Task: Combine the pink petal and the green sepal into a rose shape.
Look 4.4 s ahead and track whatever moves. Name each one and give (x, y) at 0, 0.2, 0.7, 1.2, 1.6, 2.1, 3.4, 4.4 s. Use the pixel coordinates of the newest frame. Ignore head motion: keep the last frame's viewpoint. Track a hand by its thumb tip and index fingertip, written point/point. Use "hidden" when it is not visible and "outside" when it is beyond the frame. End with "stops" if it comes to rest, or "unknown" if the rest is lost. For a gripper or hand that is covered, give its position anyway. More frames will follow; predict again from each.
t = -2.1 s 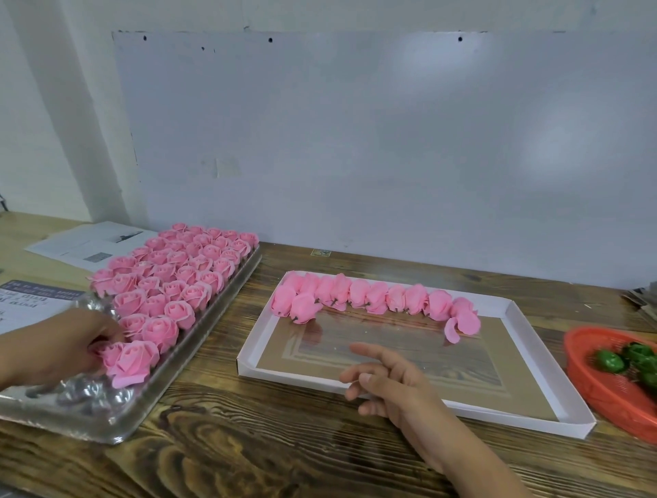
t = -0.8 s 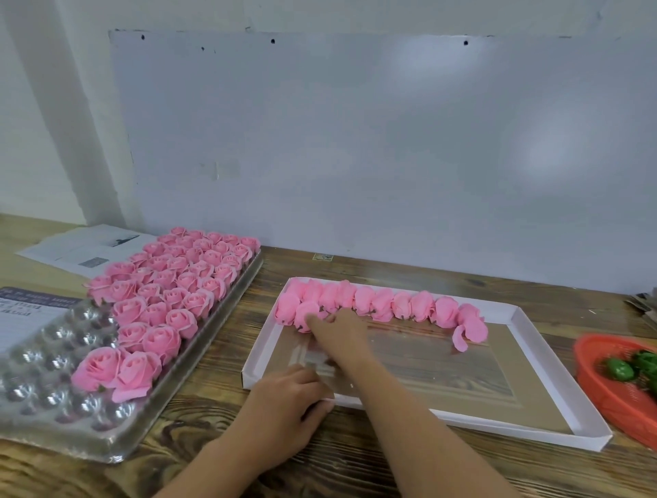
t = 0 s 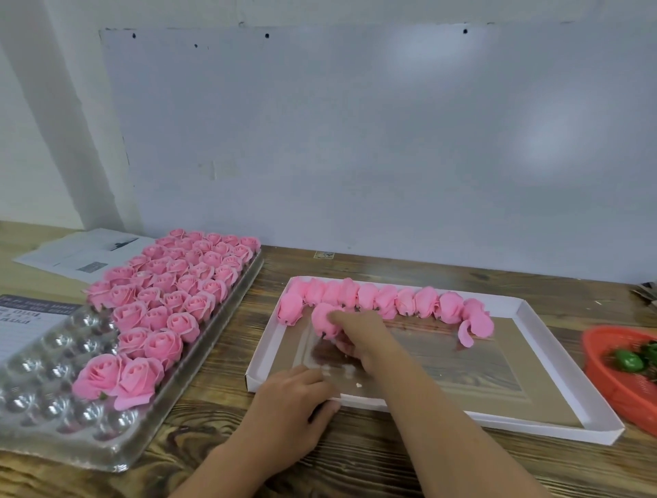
pink foam rose: (326, 319) (346, 319) (378, 333) (398, 337) (377, 341) (360, 339) (369, 360) (378, 354)
left hand: (339, 408)/(335, 410) (337, 403)/(343, 396) (372, 322)/(372, 340) (410, 346)/(395, 322) (421, 351)/(411, 329) (393, 325)/(402, 320) (391, 320)/(409, 348) (396, 329)/(408, 346)
right hand: (328, 320)/(330, 319) (347, 317)/(347, 319) (375, 331)/(387, 339) (388, 352)/(388, 337) (377, 367)/(376, 340) (364, 371)/(370, 345) (375, 350)/(358, 385) (383, 340)/(363, 371)

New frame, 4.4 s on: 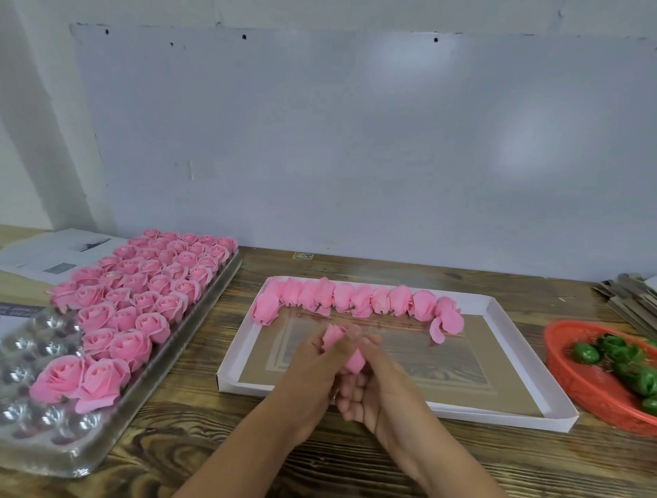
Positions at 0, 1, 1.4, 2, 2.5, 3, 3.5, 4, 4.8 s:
pink foam rose: (344, 348) (354, 349) (360, 358) (362, 358) (364, 359) (363, 358) (361, 355) stops
green plastic sepal: hidden hidden hidden hidden hidden hidden (512, 312) (387, 346) (379, 349)
left hand: (362, 324)/(376, 341) (366, 349)/(364, 334) (366, 357)/(367, 339) (366, 357)/(366, 339) (367, 357)/(368, 341) (364, 357)/(365, 341) (363, 354)/(364, 339) stops
right hand: (352, 335)/(331, 367) (362, 356)/(357, 338) (370, 349)/(357, 347) (587, 373)/(567, 366) (561, 359)/(559, 353) (592, 345)/(596, 365) (504, 314)/(490, 299) (378, 352)/(356, 345) (386, 356)/(372, 334)

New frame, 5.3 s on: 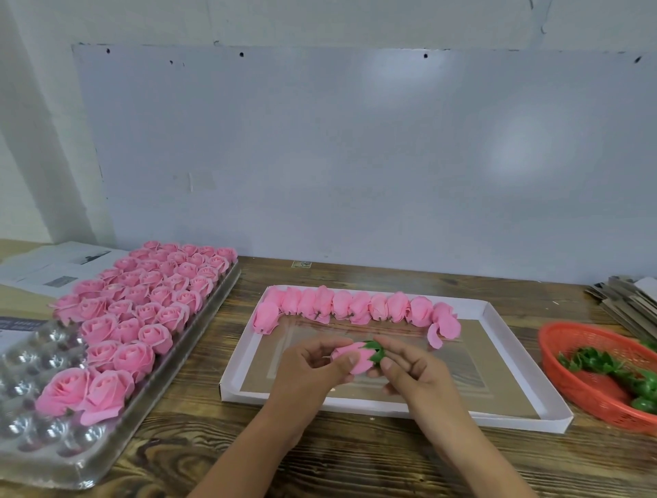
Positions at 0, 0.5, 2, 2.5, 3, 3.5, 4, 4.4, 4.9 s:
pink foam rose: (354, 357) (355, 365) (364, 371) (366, 358) (366, 376) (368, 365) (349, 375) (367, 379) (363, 367)
green plastic sepal: (375, 352) (373, 359) (368, 397) hidden hidden hidden hidden hidden hidden
left hand: (359, 357)/(356, 342) (364, 360)/(365, 346) (374, 362)/(370, 332) (381, 376)/(369, 329) (373, 362)/(377, 355) (390, 386)/(382, 338) (383, 374)/(389, 367) (374, 354)/(384, 354) (392, 387)/(381, 335)
right hand: (379, 364)/(371, 340) (375, 374)/(368, 349) (371, 391)/(347, 371) (369, 382)/(352, 356) (359, 400)/(352, 370) (358, 393)/(357, 361) (350, 409)/(345, 375) (351, 398)/(347, 372) (353, 393)/(347, 357)

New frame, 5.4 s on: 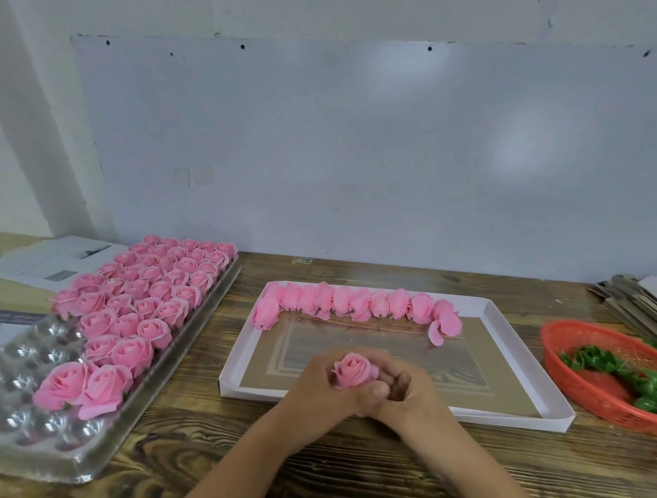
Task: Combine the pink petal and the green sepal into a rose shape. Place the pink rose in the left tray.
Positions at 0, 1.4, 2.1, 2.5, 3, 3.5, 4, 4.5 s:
pink foam rose: (353, 371) (79, 315) (68, 349) stops
pink foam rose: (266, 313) (266, 313) (266, 313) (266, 313) (266, 313) (266, 313) (277, 315) (286, 316)
left hand: (389, 385)/(394, 360) (90, 339)/(94, 321) (74, 375)/(76, 359) (77, 371)/(69, 361) (76, 374)/(75, 358) (243, 299)/(243, 300) (276, 307)/(271, 309) (292, 318)/(278, 312)
right hand: (352, 404)/(342, 361) (372, 385)/(369, 341) (372, 386)/(368, 342) (373, 385)/(368, 342) (371, 383)/(368, 339) (368, 385)/(365, 342) (370, 388)/(364, 345) (370, 389)/(362, 347)

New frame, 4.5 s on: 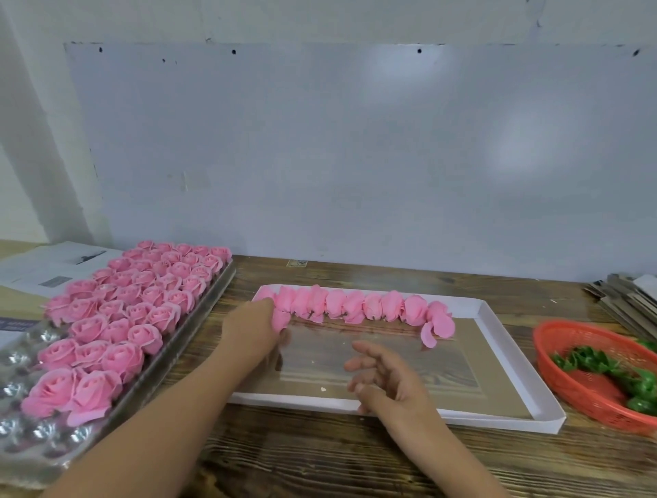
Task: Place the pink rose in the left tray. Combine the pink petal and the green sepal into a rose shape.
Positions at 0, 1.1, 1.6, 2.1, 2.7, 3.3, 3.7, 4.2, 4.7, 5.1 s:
pink foam rose: (278, 319) (368, 355) (367, 349) (368, 351) (370, 352) (360, 352) (369, 364) (342, 364) (349, 370) (342, 366)
left hand: (285, 322)/(270, 315) (370, 374)/(370, 336) (348, 348)/(342, 327) (355, 356)/(349, 357) (361, 354)/(356, 361) (368, 371)/(357, 360) (376, 391)/(365, 338) (366, 374)/(354, 335) (374, 391)/(355, 344) (389, 385)/(379, 356)
right hand: (359, 392)/(351, 350) (354, 368)/(360, 349) (359, 369)/(360, 344) (355, 368)/(353, 347) (356, 364)/(355, 342) (350, 369)/(334, 352) (355, 375)/(355, 355) (367, 378)/(346, 368) (366, 382)/(359, 364) (355, 385)/(326, 361)

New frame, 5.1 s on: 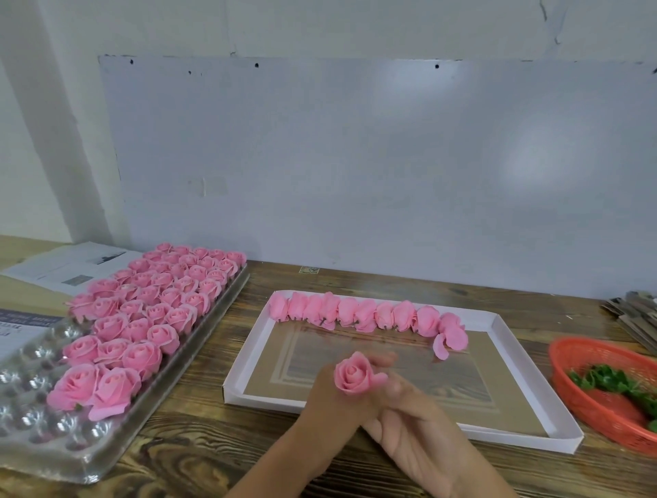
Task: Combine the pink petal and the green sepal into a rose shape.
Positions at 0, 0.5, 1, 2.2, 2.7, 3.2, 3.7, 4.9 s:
pink foam rose: (357, 374) (361, 364) (343, 366) (368, 387) (367, 389) (370, 384) stops
left hand: (404, 394)/(394, 365) (401, 384)/(393, 353) (383, 369)/(392, 373) (379, 398)/(370, 372) (376, 393)/(368, 368) (374, 387)/(370, 364) (365, 385)/(367, 368) (369, 383)/(370, 365)
right hand: (371, 392)/(341, 368) (371, 371)/(347, 356) (356, 381)/(333, 365) (377, 361)/(359, 398) (373, 377)/(363, 368) (379, 382)/(364, 367) (395, 363)/(383, 358) (612, 322)/(607, 322)

